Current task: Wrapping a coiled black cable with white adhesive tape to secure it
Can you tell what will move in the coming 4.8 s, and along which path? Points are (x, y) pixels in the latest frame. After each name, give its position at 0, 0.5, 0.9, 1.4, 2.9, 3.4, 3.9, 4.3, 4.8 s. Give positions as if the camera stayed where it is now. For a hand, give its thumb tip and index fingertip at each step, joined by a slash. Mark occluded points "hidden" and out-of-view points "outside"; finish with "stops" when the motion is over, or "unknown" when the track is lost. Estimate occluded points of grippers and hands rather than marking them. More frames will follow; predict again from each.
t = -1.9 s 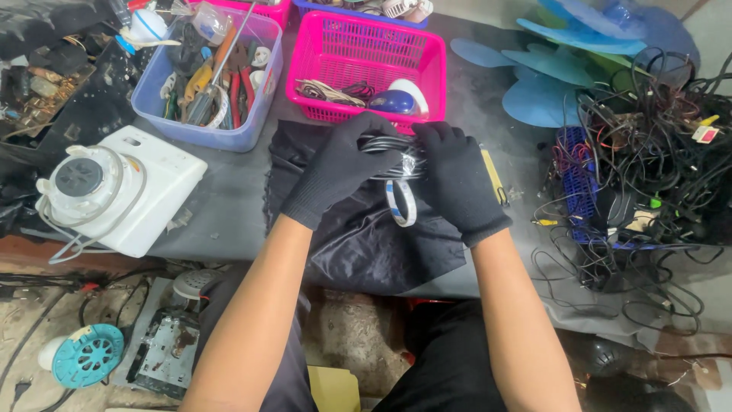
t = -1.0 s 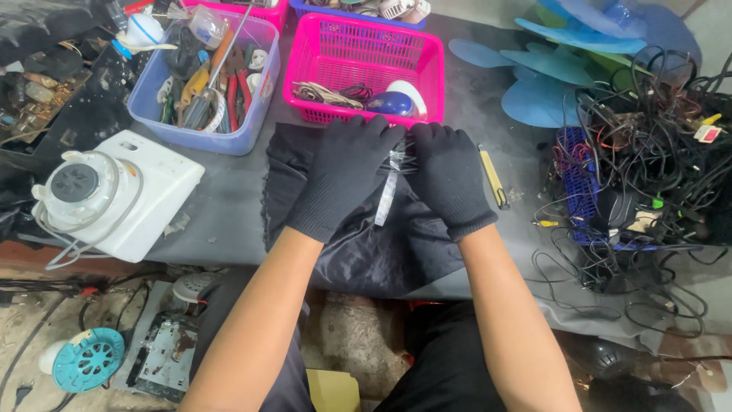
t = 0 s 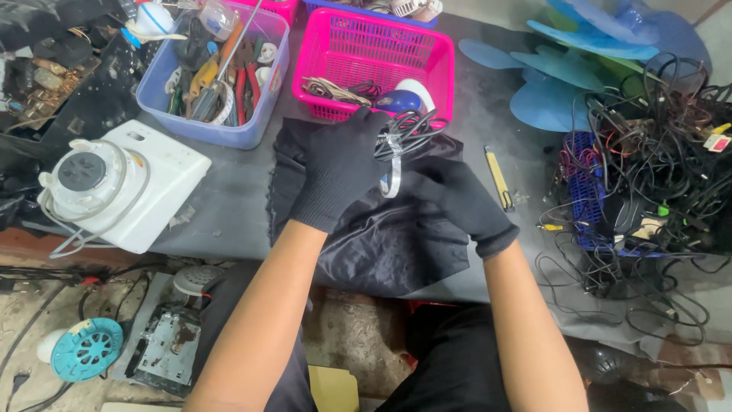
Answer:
coiled black cable: (400, 136) (396, 135) (396, 134) (390, 126) (421, 189) (412, 179) (405, 171) (403, 169) (396, 165)
roll of white adhesive tape: (391, 180) (392, 184) (396, 184) (390, 178) (425, 136) (415, 131) stops
left hand: (381, 157)/(386, 126) (391, 150)/(383, 127) (391, 155)/(387, 126) (384, 162)/(381, 118) (410, 210)/(419, 151) (386, 193)/(403, 151) (386, 184)/(390, 148) (398, 192)/(395, 147) (399, 179)/(395, 143)
right hand: (403, 171)/(405, 173) (379, 163)/(394, 185) (380, 159)/(394, 178) (411, 160)/(409, 154) (432, 111)/(428, 92) (423, 109)/(422, 82) (423, 118)/(423, 84) (418, 125)/(426, 89) (422, 122)/(438, 88)

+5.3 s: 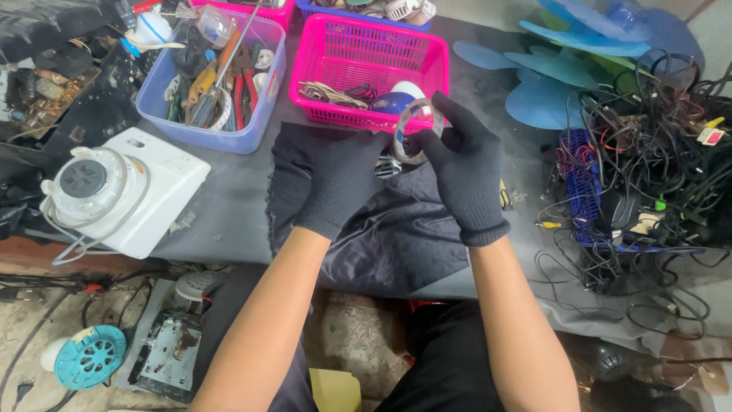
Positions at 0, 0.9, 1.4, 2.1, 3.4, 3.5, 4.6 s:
coiled black cable: (391, 164) (383, 147) (384, 134) (382, 129) (396, 129) (401, 128) (408, 129)
roll of white adhesive tape: (417, 132) (408, 150) (403, 173) (408, 168) (406, 176) (411, 176) (411, 166)
left hand: (384, 187)/(384, 154) (376, 170)/(379, 132) (384, 162)/(378, 131) (384, 155)/(375, 119) (395, 156)/(388, 130) (402, 156)/(394, 129) (409, 147)/(403, 149)
right hand: (422, 136)/(436, 100) (419, 148)/(419, 122) (411, 153)/(408, 136) (395, 163)/(398, 155) (456, 145)/(466, 147) (432, 162)/(432, 167) (405, 158)/(411, 179)

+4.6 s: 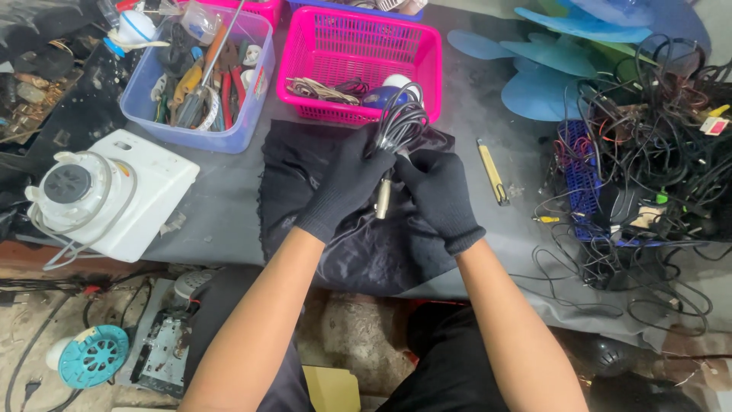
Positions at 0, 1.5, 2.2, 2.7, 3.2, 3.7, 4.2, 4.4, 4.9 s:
coiled black cable: (396, 126) (385, 124) (383, 121) (378, 117) (372, 109) stops
roll of white adhesive tape: (401, 162) (386, 172) (393, 163) (394, 165) (393, 163) (383, 166) (375, 168) (374, 171) (383, 172)
yellow utility knife: (492, 172) (484, 154) (480, 133) (433, 131) (401, 142) (391, 152) (385, 148) (387, 148) (389, 143)
left hand: (397, 144)/(391, 147) (394, 148)/(383, 145) (387, 154)/(380, 148) (384, 150)/(378, 147) (385, 143)/(380, 123) (374, 133)/(367, 129) (380, 132)/(370, 136) stops
right hand: (396, 154)/(403, 176) (475, 163)/(490, 157) (480, 145)/(484, 143) (401, 138)/(416, 132) (387, 148)/(386, 143) (375, 143)/(383, 155) (364, 155)/(371, 151) (363, 152)/(374, 154) (382, 152)/(393, 165)

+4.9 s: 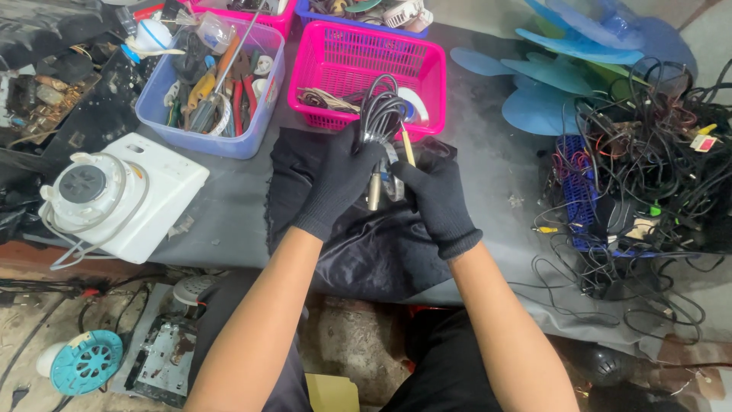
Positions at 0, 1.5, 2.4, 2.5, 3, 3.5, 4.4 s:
coiled black cable: (380, 119) (382, 126) (381, 130) (383, 132) (386, 133) (388, 136) (389, 130)
roll of white adhesive tape: (392, 179) (393, 183) (390, 182) (390, 182) (392, 185) (394, 185) (422, 170)
yellow utility knife: (408, 149) (451, 165) (425, 164) (421, 167) (415, 172) (408, 170) (470, 163)
left hand: (389, 141)/(380, 144) (396, 162)/(388, 156) (389, 166)/(378, 153) (388, 164)/(378, 151) (393, 168)/(382, 153) (393, 167)/(383, 152) (413, 170)/(405, 142)
right hand: (391, 159)/(402, 173) (446, 143)/(431, 174) (418, 171)/(423, 159) (415, 175)/(422, 155) (424, 192)/(430, 175) (418, 185)/(422, 166) (470, 171)/(478, 163)

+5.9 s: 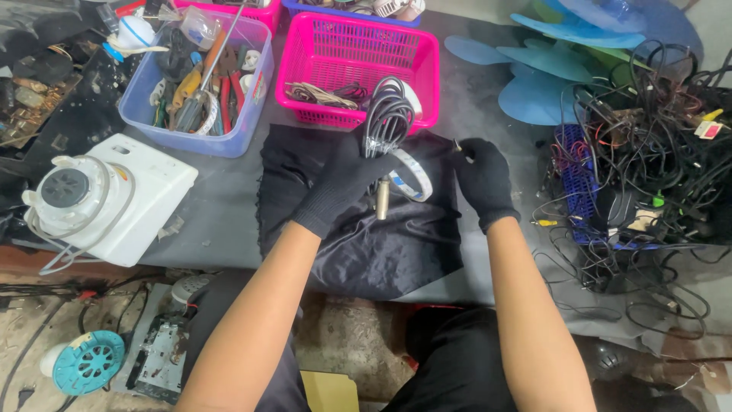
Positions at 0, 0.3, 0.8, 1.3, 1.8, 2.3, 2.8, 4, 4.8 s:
coiled black cable: (387, 124) (385, 122) (389, 123) (388, 124) (388, 128) (388, 131) (389, 135) stops
roll of white adhesive tape: (408, 175) (405, 176) (404, 176) (402, 178) (398, 183) (399, 186) stops
yellow utility knife: (463, 153) (461, 153) (451, 129) (440, 157) (403, 157) (384, 171) (436, 144) (389, 169) (409, 174)
left hand: (401, 154)/(397, 147) (400, 157)/(396, 152) (391, 159)/(391, 146) (389, 161)/(390, 146) (392, 164)/(393, 149) (395, 169)/(396, 150) (390, 168)/(392, 148) (395, 180)/(401, 149) (396, 176)/(400, 151)
right hand: (452, 150)/(459, 145) (469, 165)/(474, 160) (464, 139)/(460, 148) (441, 150)/(445, 152) (436, 161)/(435, 147) (426, 175)/(425, 173) (465, 150)/(458, 142) (438, 175)/(419, 166) (440, 172)/(426, 166)

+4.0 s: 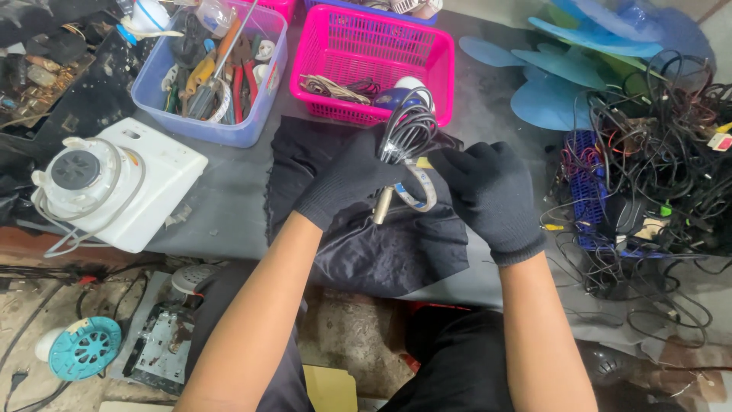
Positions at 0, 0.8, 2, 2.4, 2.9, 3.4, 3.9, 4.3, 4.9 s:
roll of white adhesive tape: (414, 185) (413, 187) (431, 188) (436, 181) (500, 145) (516, 163) stops
yellow utility knife: (423, 162) (441, 168) (495, 160) (504, 175) stops
left hand: (406, 177)/(413, 146) (407, 174)/(412, 148) (421, 178)/(417, 163) (422, 172)/(422, 149) (422, 164)/(418, 158) (424, 166)/(412, 166) (419, 172)/(410, 163) (424, 175)/(415, 160) (421, 145)/(411, 135)
right hand: (450, 174)/(432, 164) (452, 170)/(438, 164) (487, 172)/(494, 160) (449, 161)/(444, 161) (485, 158)/(490, 147) (458, 142)/(464, 138) (413, 151)/(419, 144) (417, 148)/(418, 145) (384, 169)/(392, 136)

